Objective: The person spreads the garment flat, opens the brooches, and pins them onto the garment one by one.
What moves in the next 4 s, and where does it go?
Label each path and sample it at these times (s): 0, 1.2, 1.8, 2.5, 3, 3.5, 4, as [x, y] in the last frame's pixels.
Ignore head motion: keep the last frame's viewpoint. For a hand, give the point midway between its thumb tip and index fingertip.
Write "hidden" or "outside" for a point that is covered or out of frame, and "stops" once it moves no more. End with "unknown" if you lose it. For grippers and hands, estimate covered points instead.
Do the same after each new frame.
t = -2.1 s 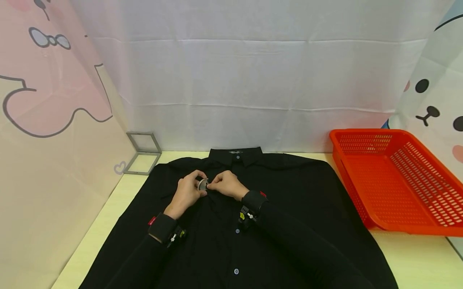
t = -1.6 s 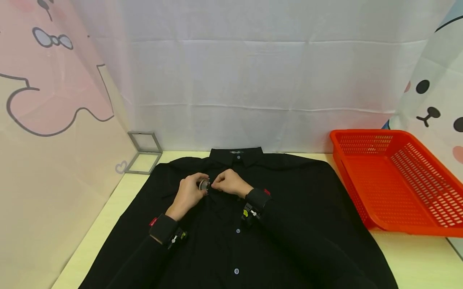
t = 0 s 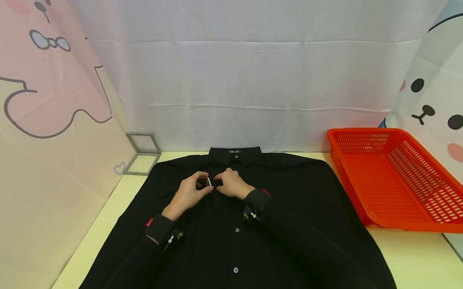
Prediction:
left hand: [209, 181] [204, 198] [208, 216] [211, 227] [205, 191] [202, 176] unknown
right hand: [214, 184] [223, 179] [256, 208] [269, 224] [266, 183] [264, 182] unknown

